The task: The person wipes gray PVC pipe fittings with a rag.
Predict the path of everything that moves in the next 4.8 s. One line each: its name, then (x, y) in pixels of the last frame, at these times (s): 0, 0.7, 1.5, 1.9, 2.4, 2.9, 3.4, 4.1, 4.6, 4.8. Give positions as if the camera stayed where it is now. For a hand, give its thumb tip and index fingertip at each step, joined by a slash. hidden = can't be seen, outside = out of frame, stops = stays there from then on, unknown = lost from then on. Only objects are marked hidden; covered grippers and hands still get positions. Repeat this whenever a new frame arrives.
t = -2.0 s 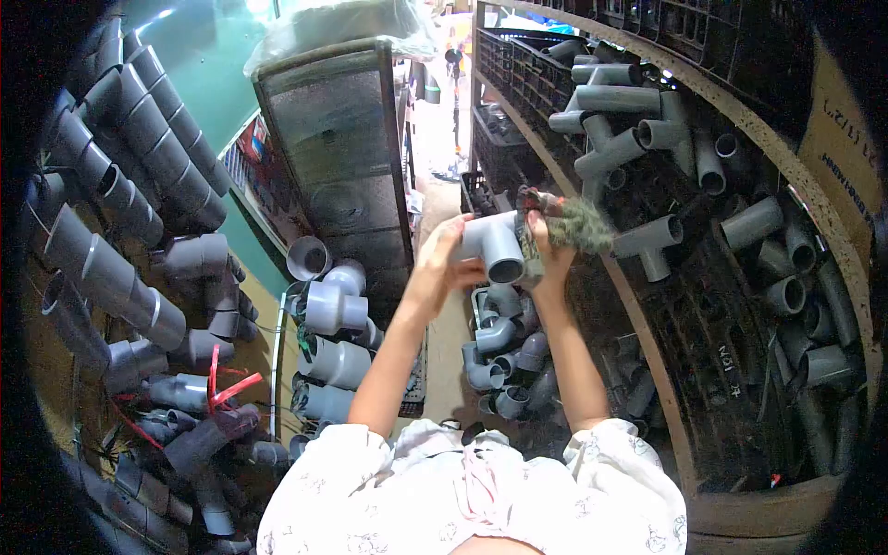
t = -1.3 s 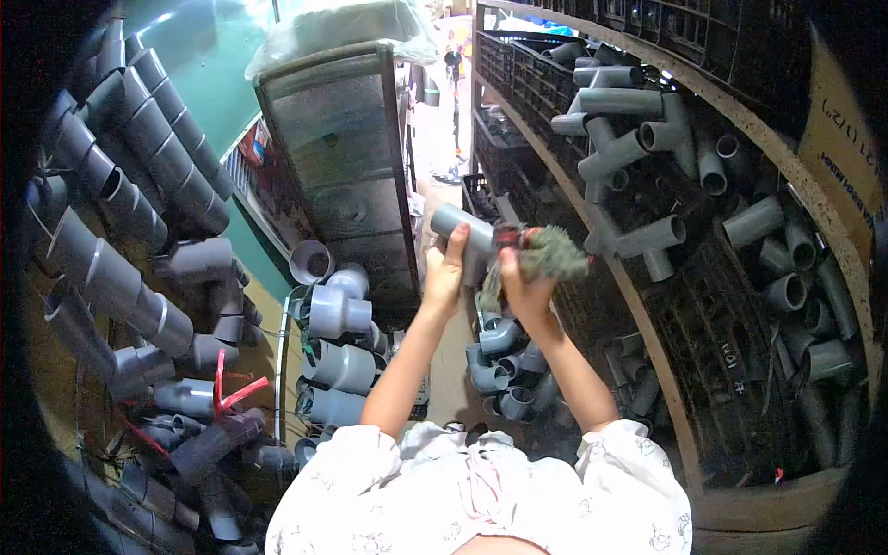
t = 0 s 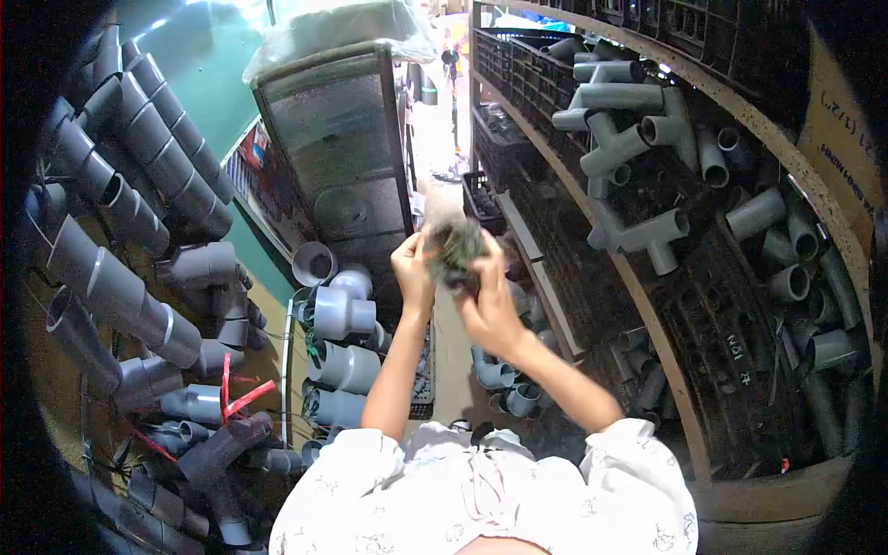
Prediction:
green and red patterned rag: (455, 250) (488, 269) (503, 388) (562, 439) (565, 446) (564, 437) (585, 374) (449, 269) (432, 304) (468, 266)
gray PVC tee fitting: (441, 250) (460, 237) (574, 246) hidden hidden hidden hidden hidden hidden hidden
gray PVC tee fitting: hidden hidden hidden hidden hidden hidden (533, 271) (424, 294) (427, 260) (427, 281)
left hand: (423, 228)/(437, 249) (430, 204)/(438, 221) (562, 223)/(562, 239) (636, 251)/(626, 255) (634, 277)/(624, 272) (624, 279)/(617, 266) (521, 263)/(510, 253) (426, 293)/(414, 268) (410, 256)/(409, 240) (419, 278)/(421, 258)
right hand: (463, 283)/(469, 259) (484, 276)/(475, 252) (533, 364)/(510, 366) (587, 435)/(569, 433) (595, 437)/(580, 440) (599, 431)/(584, 430) (628, 371)/(609, 354) (442, 301)/(441, 257) (428, 345)/(421, 300) (430, 304)/(434, 255)

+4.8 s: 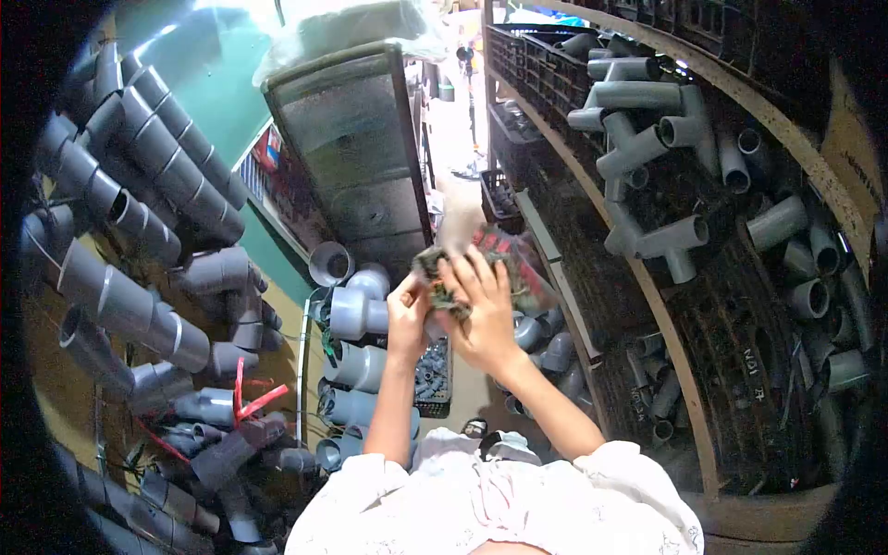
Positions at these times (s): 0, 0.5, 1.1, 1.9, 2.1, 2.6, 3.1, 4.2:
green and red patterned rag: (479, 275) (460, 306) (487, 313) (497, 223) (492, 161) (483, 248) (402, 187) (488, 179)
gray PVC tee fitting: (438, 289) (439, 276) (439, 289) (474, 190) (459, 178) (434, 170) hidden (470, 219)
left hand: (429, 285)/(433, 265) (425, 281)/(424, 256) (415, 272)/(409, 255) (470, 215)/(434, 194) (433, 173)/(447, 202) (458, 194)/(437, 178) (426, 215)/(421, 196) (483, 238)/(448, 210)
right hand: (440, 313)/(444, 264) (459, 344)/(440, 310) (458, 253)/(458, 278) (476, 163)/(458, 174) (495, 146)/(484, 156) (479, 158)/(455, 172) (404, 195)/(413, 156) (534, 162)/(481, 176)

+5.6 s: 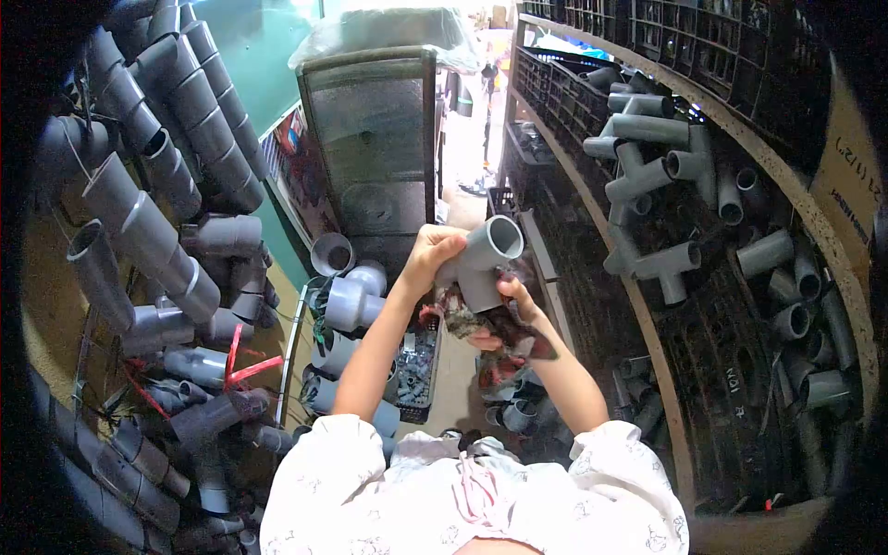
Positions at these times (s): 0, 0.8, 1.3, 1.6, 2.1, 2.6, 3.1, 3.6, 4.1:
green and red patterned rag: (493, 333) (518, 250) (505, 268) (494, 260) (503, 271) (506, 276) (496, 275) (489, 305) (491, 276)
gray PVC tee fitting: (479, 264) (445, 235) (459, 281) (462, 280) (464, 282) (481, 289) (469, 297) (461, 288) (459, 292)
left hand: (460, 239)/(471, 254) (459, 241)/(462, 224) (475, 303)/(467, 266) (474, 287)/(472, 247) (482, 284)/(483, 252) (475, 295)/(481, 257) (458, 297)/(461, 253) (449, 279)/(455, 256) (448, 278)/(455, 258)
right hand: (503, 281)/(466, 305) (529, 228)/(521, 213) (485, 281)/(483, 243) (481, 256)/(473, 240) (485, 280)/(491, 239) (502, 273)/(488, 264) (487, 286)/(477, 267) (473, 319)/(469, 282) (476, 288)/(490, 244)

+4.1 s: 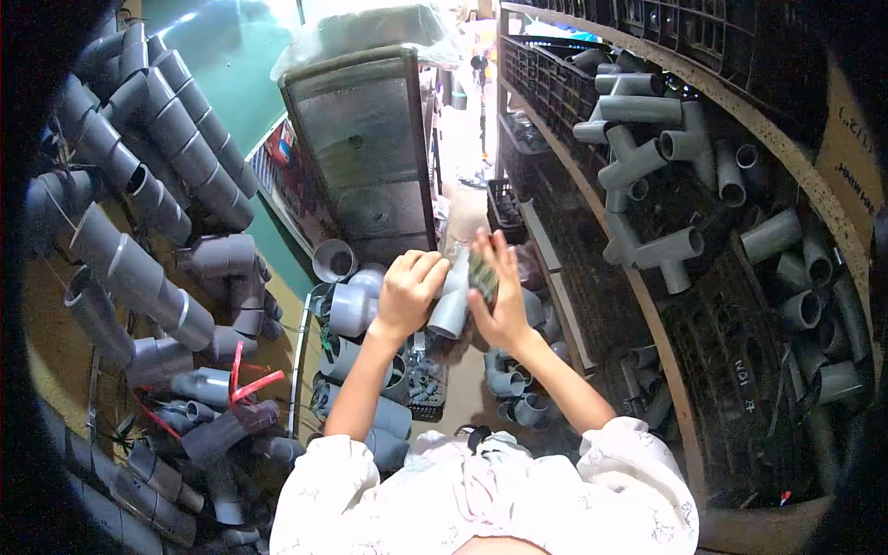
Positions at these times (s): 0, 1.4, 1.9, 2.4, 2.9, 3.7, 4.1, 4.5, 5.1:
green and red patterned rag: (481, 277) (515, 258) (482, 311) (495, 278) (442, 303) (500, 259) (510, 273) (492, 304) (503, 292)
gray PVC tee fitting: (451, 296) (485, 268) (478, 262) (458, 285) (416, 261) (466, 284) (467, 284) (461, 279) (481, 286)
left hand: (439, 282)/(443, 262) (474, 292)/(494, 282) (460, 279)/(483, 275) (452, 296)/(479, 291) (402, 281)/(432, 274) (472, 315)/(473, 301) (468, 311)/(470, 291) (458, 309)/(470, 290) (485, 346)/(487, 310)
right hand: (466, 291)/(479, 244) (502, 261)/(523, 205) (461, 281)/(490, 229) (498, 216)/(521, 166) (436, 313)/(440, 284) (494, 266)/(498, 253) (498, 281)/(505, 265) (493, 310)/(503, 282) (502, 309)/(512, 282)

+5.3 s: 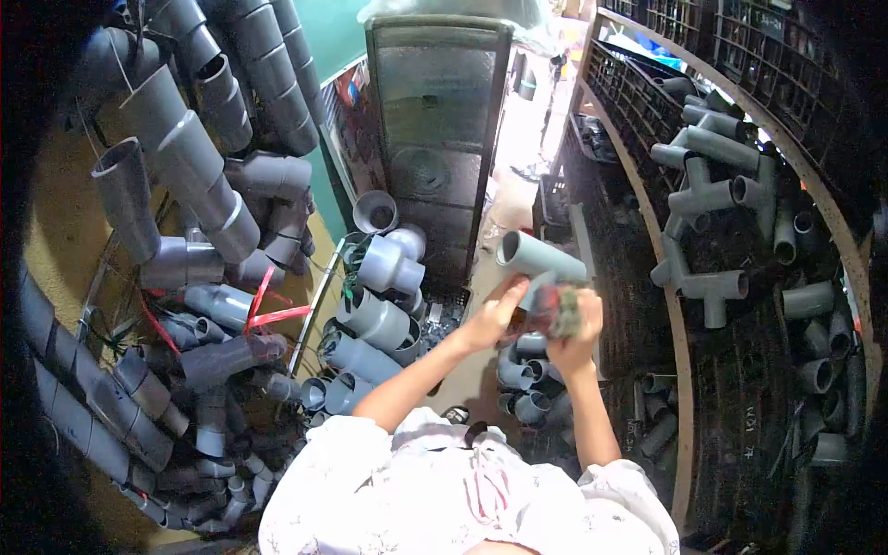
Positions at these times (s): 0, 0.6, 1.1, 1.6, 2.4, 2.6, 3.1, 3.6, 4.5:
green and red patterned rag: (552, 311) (555, 274) (554, 260) (541, 278) (613, 269) (614, 293) (604, 303) (571, 285) (567, 227)
gray PVC tee fitting: (541, 264) (524, 261) (523, 252) (512, 264) (538, 277) (543, 273) (556, 293) (536, 269) (541, 197)
left hand: (522, 290)/(532, 274) (523, 313)/(526, 281) (528, 289)/(538, 274) (511, 322)/(523, 298) (513, 286)/(532, 289) (517, 278)/(546, 291) (516, 275)/(519, 252) (544, 278)/(528, 263) (551, 203)/(531, 193)
right hand: (551, 315)/(563, 290) (548, 287)/(562, 261) (550, 282)/(562, 256) (539, 296)/(550, 272) (612, 280)/(623, 266) (618, 283)/(621, 267) (596, 284)/(600, 274) (562, 280)/(572, 264) (558, 230)/(574, 205)

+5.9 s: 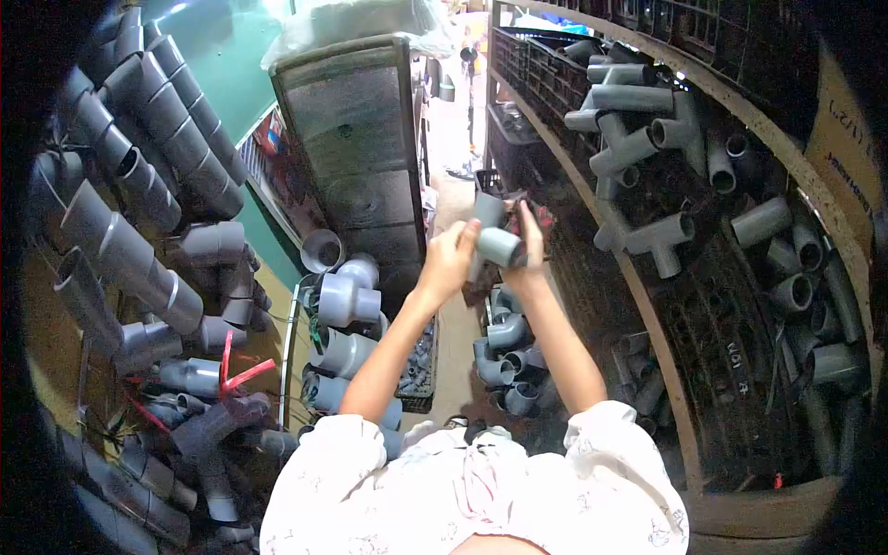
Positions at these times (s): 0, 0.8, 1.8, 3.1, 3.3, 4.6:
green and red patterned rag: (524, 225) (555, 338) (603, 396) (571, 427) (561, 378) (519, 272)
gray PVC tee fitting: (493, 234) (532, 269) hidden hidden hidden hidden
gray PVC tee fitting: hidden hidden hidden (618, 287) (554, 278) (490, 258)
left hand: (473, 222)/(469, 239) (532, 251)/(519, 268) (623, 299)/(623, 290) (620, 287)/(620, 269) (553, 278)/(549, 260) (480, 246)/(480, 241)
right hand: (524, 204)/(508, 201) (576, 303)/(564, 306) (589, 381)/(579, 380) (598, 408)/(588, 398) (589, 357)/(572, 352) (501, 269)/(487, 254)

